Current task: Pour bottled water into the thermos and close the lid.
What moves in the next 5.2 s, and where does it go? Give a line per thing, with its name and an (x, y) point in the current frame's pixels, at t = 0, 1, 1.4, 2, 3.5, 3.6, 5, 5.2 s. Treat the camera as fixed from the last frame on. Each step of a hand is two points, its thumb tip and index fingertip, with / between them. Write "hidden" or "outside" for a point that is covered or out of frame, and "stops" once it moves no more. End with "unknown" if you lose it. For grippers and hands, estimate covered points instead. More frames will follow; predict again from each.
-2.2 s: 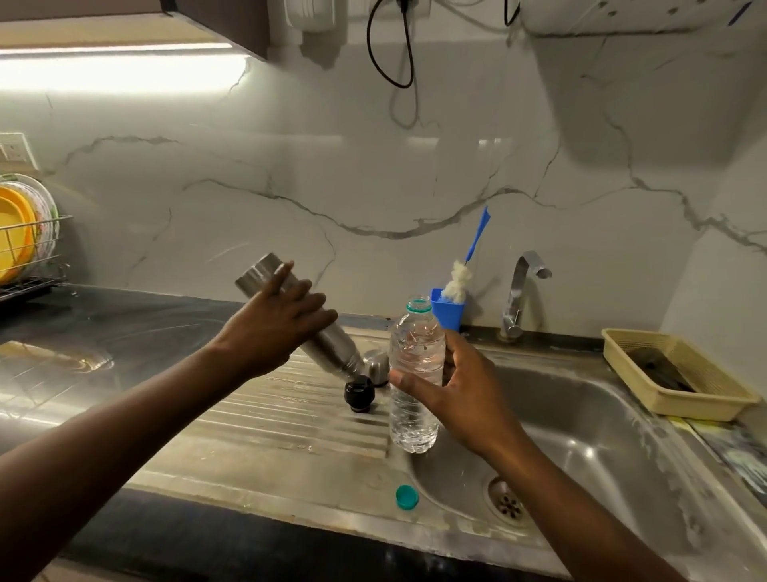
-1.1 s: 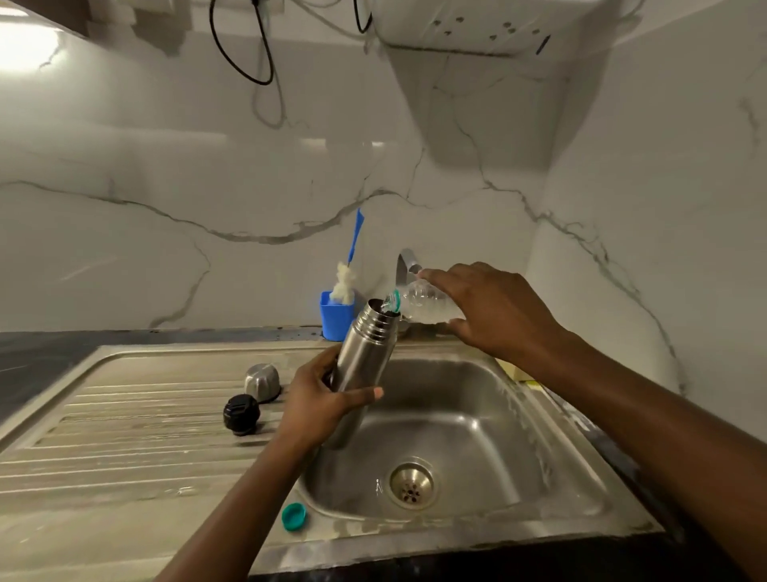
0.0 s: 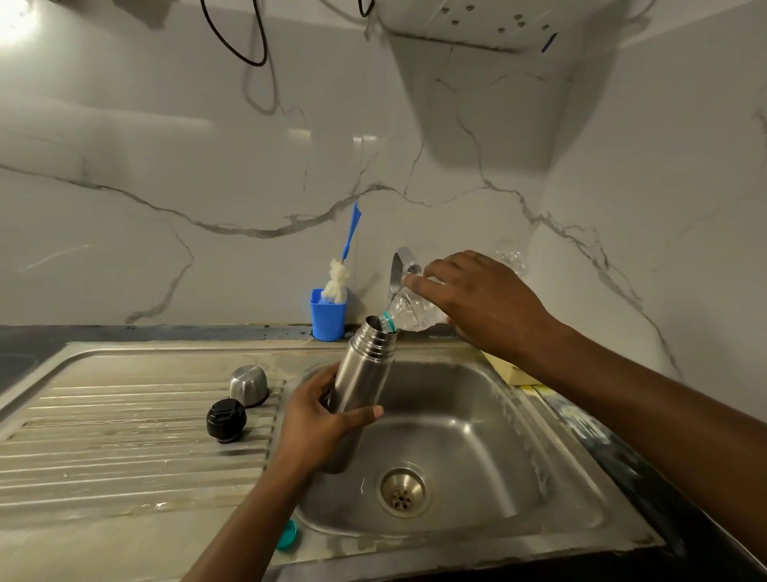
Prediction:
stainless steel thermos: (358, 391) (355, 396) (355, 397) (356, 397) (354, 399) (354, 400) (350, 393) (338, 385)
clear plastic water bottle: (441, 294) (436, 254) (435, 253) (434, 252) (428, 256) (428, 257) (417, 285) (414, 295)
left hand: (380, 410)/(352, 358) (378, 415)/(350, 365) (379, 414)/(352, 367) (379, 415)/(352, 368) (378, 415)/(352, 369) (378, 415)/(351, 368) (375, 409)/(348, 362) (365, 402)/(339, 359)
right hand: (459, 307)/(416, 274) (438, 276)/(397, 251) (434, 279)/(394, 254) (431, 274)/(392, 250) (426, 277)/(386, 255) (425, 277)/(386, 256) (429, 298)/(399, 251) (407, 325)/(406, 263)

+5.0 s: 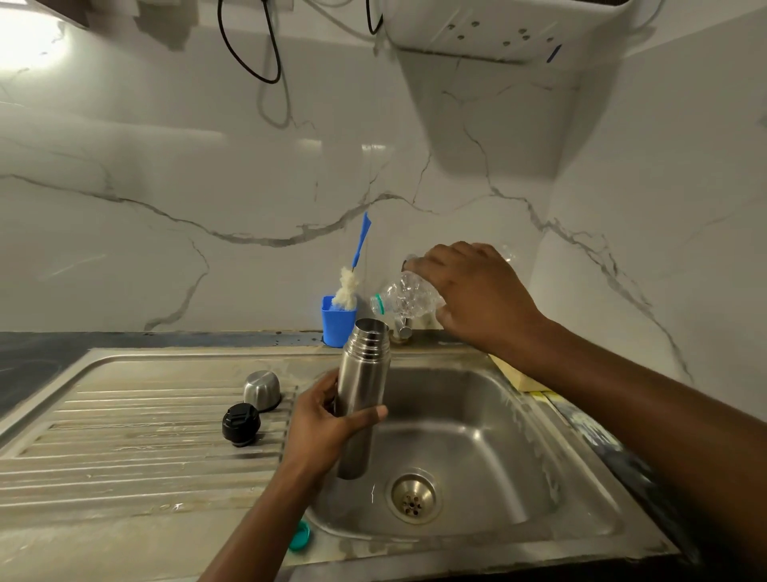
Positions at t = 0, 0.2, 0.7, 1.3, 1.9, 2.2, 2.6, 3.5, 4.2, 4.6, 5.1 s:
stainless steel thermos: (361, 397) (350, 390) (243, 400) (201, 428) stops
clear plastic water bottle: (425, 292) (424, 302) (375, 353) (325, 359) (307, 332) (289, 327) (297, 344) (296, 362) (300, 378) (313, 387) (317, 389)
teal bottle cap: (300, 536) (300, 536) (300, 536) (300, 536) (300, 536) (300, 536) (300, 536) (300, 536) (325, 495) (341, 304) (333, 330)
left hand: (385, 413)/(359, 368) (375, 406)/(350, 364) (271, 416)/(245, 371) (231, 450)/(203, 397) (235, 450)/(202, 400) (233, 454)/(198, 397) (226, 468)/(195, 455) (324, 338)/(293, 312) (328, 359)/(301, 325) (344, 369)/(317, 333) (352, 368)/(323, 329)
right hand: (437, 304)/(408, 259) (416, 330)/(415, 271) (350, 355)/(372, 316) (308, 354)/(336, 318) (293, 331)/(321, 301) (278, 326)/(306, 304) (289, 348)/(313, 320) (313, 426)/(344, 413) (315, 487)/(333, 478) (342, 307)/(345, 299) (334, 338)/(322, 314)

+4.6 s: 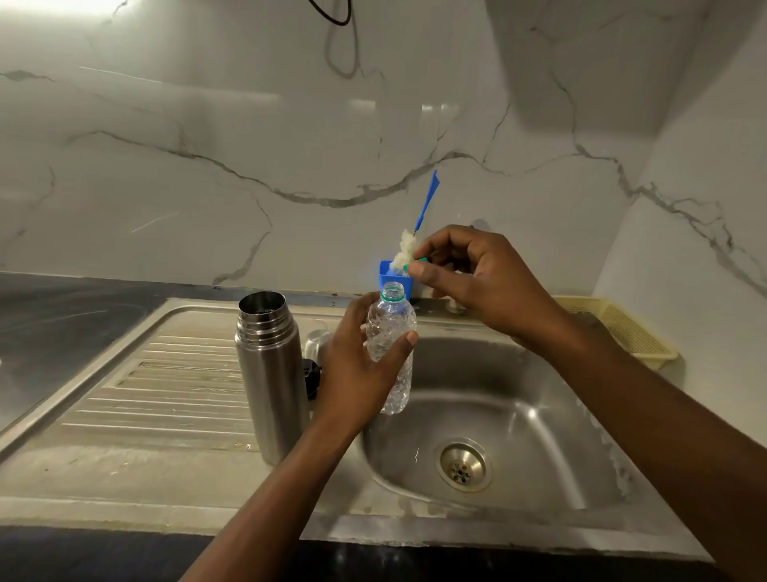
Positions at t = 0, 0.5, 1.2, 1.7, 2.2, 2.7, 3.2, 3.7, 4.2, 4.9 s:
clear plastic water bottle: hidden hidden hidden (437, 344) hidden (353, 271) (346, 281) (328, 296) stops
teal bottle cap: (416, 265) (405, 292) (418, 289) (430, 287) (394, 260) (375, 226) (363, 240) (353, 239) stops
black thermos stopper: (310, 378) (310, 378) (310, 378) (310, 378) (310, 378) (310, 378) (310, 378) (310, 378) (310, 380) (308, 268)
left hand: (412, 334)/(385, 295) (421, 334)/(392, 292) (434, 338)/(408, 295) (437, 339)/(415, 295) (418, 311)/(383, 267) (387, 381)/(372, 342) (382, 402)/(372, 365) (318, 419)/(314, 393) (273, 399)/(228, 347) (312, 371)/(274, 321)
right hand: (416, 269)/(418, 261) (405, 301)/(392, 276) (399, 275)/(446, 302) (396, 280)/(444, 301) (392, 373)/(394, 320) (349, 299)/(375, 278) (345, 311)/(372, 291) (353, 330)/(362, 323) (301, 399)/(296, 380) (324, 292)/(296, 242)

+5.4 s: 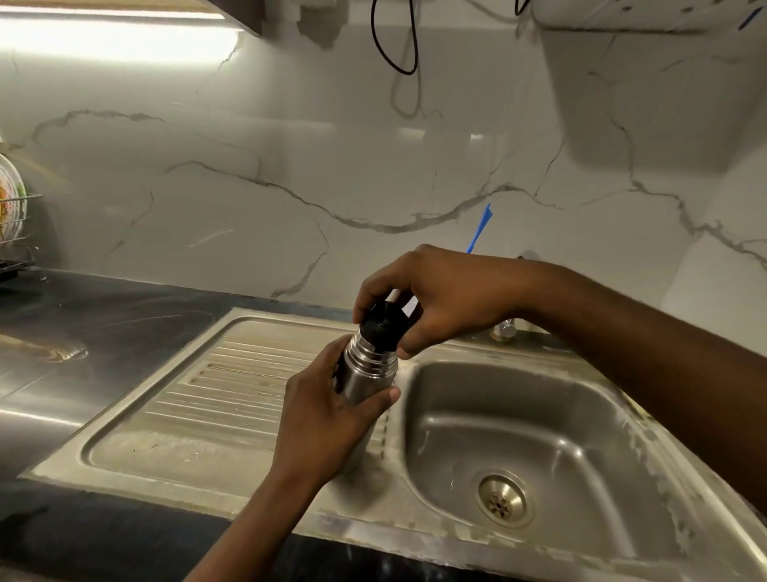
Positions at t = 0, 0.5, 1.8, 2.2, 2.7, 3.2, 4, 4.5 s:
stainless steel thermos: (363, 390) (370, 388) (368, 389) (370, 390) (371, 389) (355, 398) (327, 393) (372, 391)
black thermos stopper: (383, 326) (387, 333) (389, 336) (388, 333) (382, 330) (363, 331) (338, 321) hidden
steel thermos cup lid: hidden hidden hidden hidden hidden hidden (383, 314) (407, 332)
left hand: (400, 394)/(372, 338) (408, 394)/(383, 336) (407, 398)/(384, 343) (404, 395)/(382, 338) (405, 394)/(377, 344) (391, 397)/(363, 356) (366, 391)/(338, 344) (410, 408)/(390, 348)
right hand: (397, 345)/(358, 312) (360, 342)/(391, 327) (392, 364)/(360, 327) (359, 353)/(375, 328) (352, 344)/(388, 324) (382, 266)/(383, 296) (370, 317)/(381, 298) (424, 347)/(387, 307)

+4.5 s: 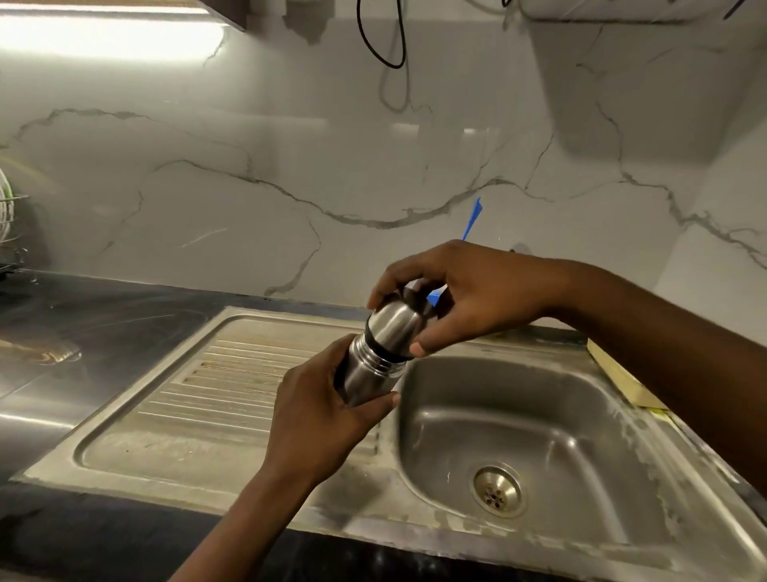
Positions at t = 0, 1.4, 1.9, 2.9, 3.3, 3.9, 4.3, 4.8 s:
stainless steel thermos: (363, 386) (376, 392) (377, 395) (375, 387) (376, 390) (378, 388) (380, 386) (356, 352)
steel thermos cup lid: (394, 326) (399, 352) (404, 348) (400, 343) (403, 343) (406, 344) (406, 340) (367, 277)
left hand: (401, 401)/(380, 343) (411, 404)/(392, 350) (411, 409)/(395, 357) (410, 402)/(390, 341) (411, 405)/(391, 348) (410, 403)/(393, 347) (415, 399)/(397, 340) (395, 330)/(365, 288)
right hand: (412, 341)/(375, 302) (360, 328)/(434, 340) (394, 363)/(393, 335) (417, 362)/(378, 316) (393, 349)/(396, 328) (420, 370)/(381, 314) (383, 338)/(417, 327) (414, 282)/(416, 279)

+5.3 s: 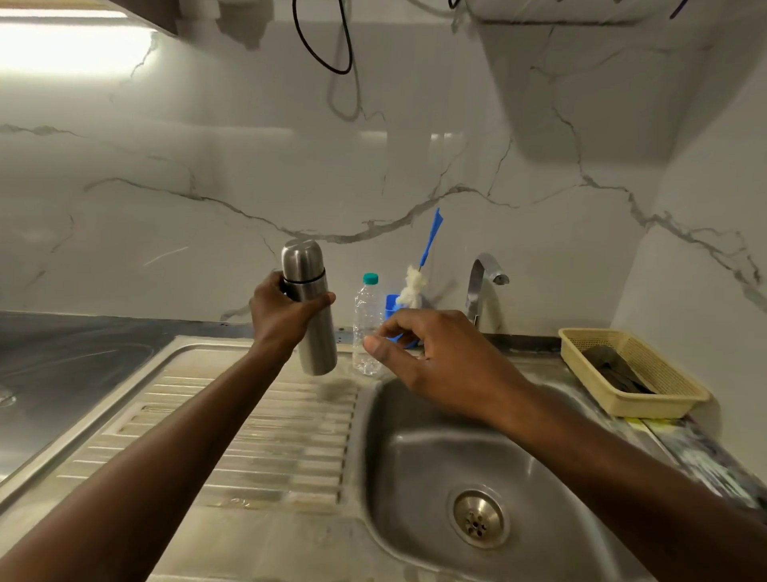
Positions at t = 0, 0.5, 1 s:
right hand: (370, 334)/(378, 335) (388, 324)/(396, 334) (397, 317)/(405, 327)

